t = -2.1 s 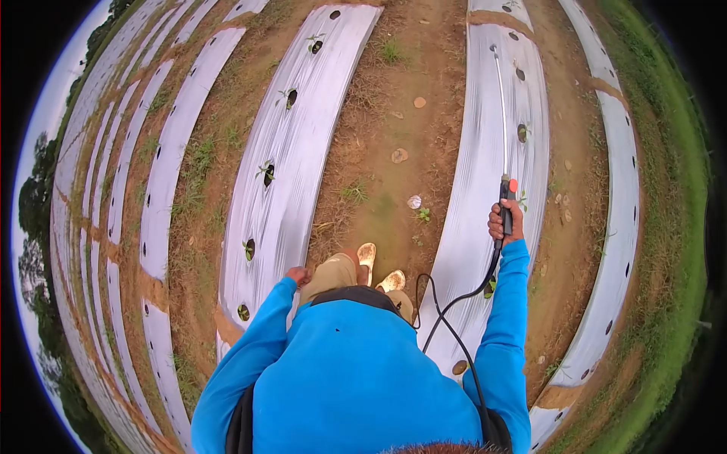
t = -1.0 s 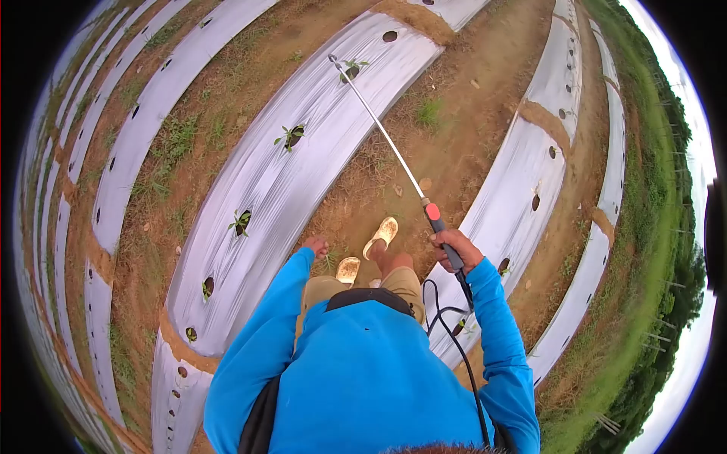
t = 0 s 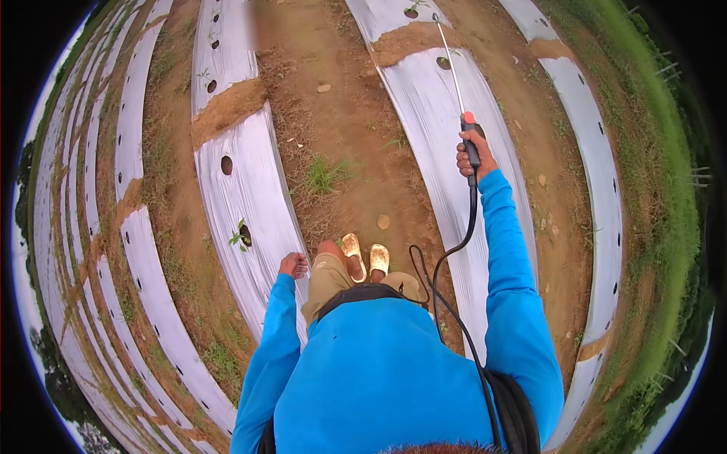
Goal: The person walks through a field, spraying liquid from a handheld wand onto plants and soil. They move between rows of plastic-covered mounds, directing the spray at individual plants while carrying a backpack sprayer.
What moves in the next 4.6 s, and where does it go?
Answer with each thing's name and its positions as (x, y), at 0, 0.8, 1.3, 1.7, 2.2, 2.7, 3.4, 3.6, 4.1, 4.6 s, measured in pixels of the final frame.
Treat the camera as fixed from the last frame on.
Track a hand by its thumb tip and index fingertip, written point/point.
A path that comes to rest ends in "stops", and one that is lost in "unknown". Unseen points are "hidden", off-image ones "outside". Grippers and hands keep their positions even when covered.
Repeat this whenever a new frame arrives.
metal spray wand with grey and red handle: (460, 100) (441, 40) outside outside outside outside outside outside outside outside
left hand: (298, 255)/(303, 258) (289, 130)/(291, 136) (260, 116)/(263, 120) (255, 77)/(259, 83) (249, 61)/(251, 63) (244, 38)/(247, 40) (237, 1)/(239, 3) outside outside outside
right hand: (466, 137)/(467, 151) (456, 81)/(449, 92) outside outside outside outside outside outside outside outside

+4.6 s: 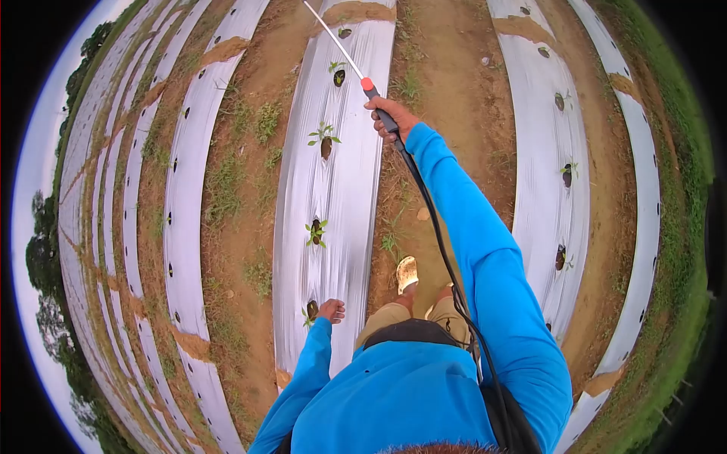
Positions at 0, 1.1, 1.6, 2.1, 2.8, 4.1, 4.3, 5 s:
metal spray wand with grey and red handle: (357, 70) (618, 155) (605, 272) (611, 117) outside outside outside outside
left hand: (339, 302)/(342, 305) (364, 266)/(366, 270) (395, 241)/(395, 246) (437, 143)/(437, 149) (418, 77)/(419, 79) outside outside outside
right hand: (372, 106)/(381, 116) (616, 198)/(609, 207) (600, 336)/(589, 341) (616, 156)/(611, 161) (557, 8)/(553, 10) outside outside outside

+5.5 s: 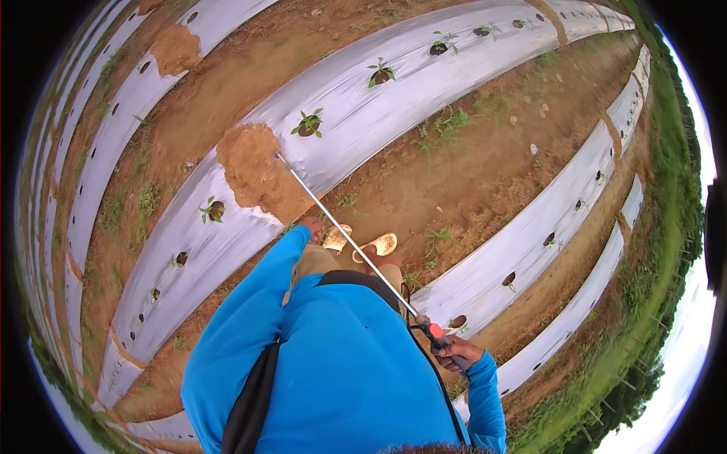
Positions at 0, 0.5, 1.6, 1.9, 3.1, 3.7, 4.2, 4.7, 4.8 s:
metal spray wand with grey and red handle: (370, 263) (486, 147) (595, 72) (609, 53) (647, 165) (629, 202) (651, 154) (657, 118) (654, 112)
left hand: (322, 228)/(321, 230) (344, 195)/(343, 201) (470, 116)/(464, 119) (529, 72)/(525, 77) (573, 81)/(569, 82) (592, 106)/(589, 106) (600, 84)/(597, 84) (590, 56)/(590, 57) (592, 56)/(592, 58)
right hand: (444, 352)/(441, 351) (511, 216)/(510, 224) (590, 90)/(582, 94) (604, 63)/(600, 67) (643, 172)/(640, 171) (645, 202)/(642, 198) (653, 156)/(650, 153) (655, 122)/(653, 120) (652, 117)/(650, 115)

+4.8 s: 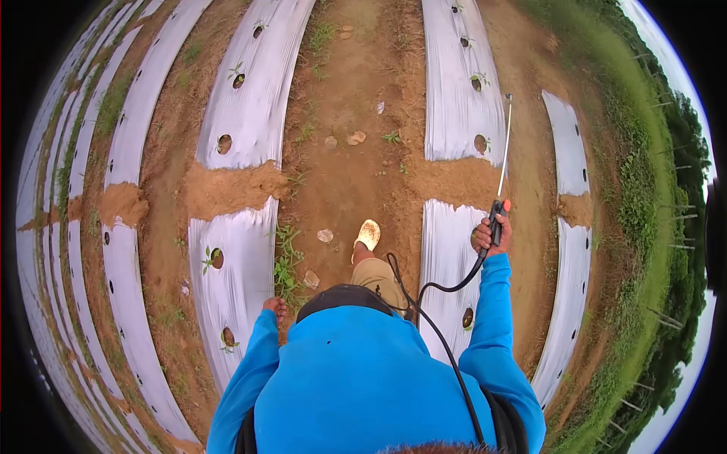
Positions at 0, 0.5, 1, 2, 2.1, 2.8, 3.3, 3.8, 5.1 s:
metal spray wand with grey and red handle: (503, 170) (470, 33) outside outside outside outside outside outside outside
left hand: (281, 299)/(283, 302) (267, 209)/(272, 212) (262, 131)/(266, 137) (293, 23)/(295, 28) (295, 17)/(296, 22) outside outside outside outside
right hand: (500, 216)/(490, 224) (473, 59)/(469, 68) outside/(376, 8) outside outside outside outside outside outside

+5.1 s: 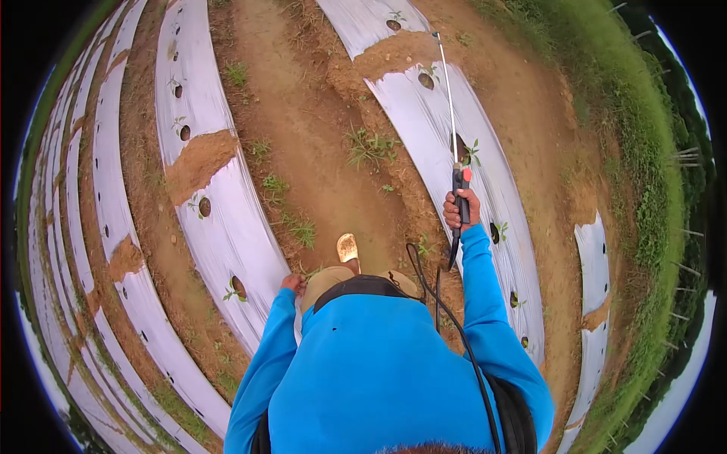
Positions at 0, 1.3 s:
metal spray wand with grey and red handle: (453, 132) (233, 55)
left hand: (300, 275)/(304, 279) (249, 125)/(254, 129)
right hand: (461, 191)/(455, 201) (293, 25)/(300, 28)

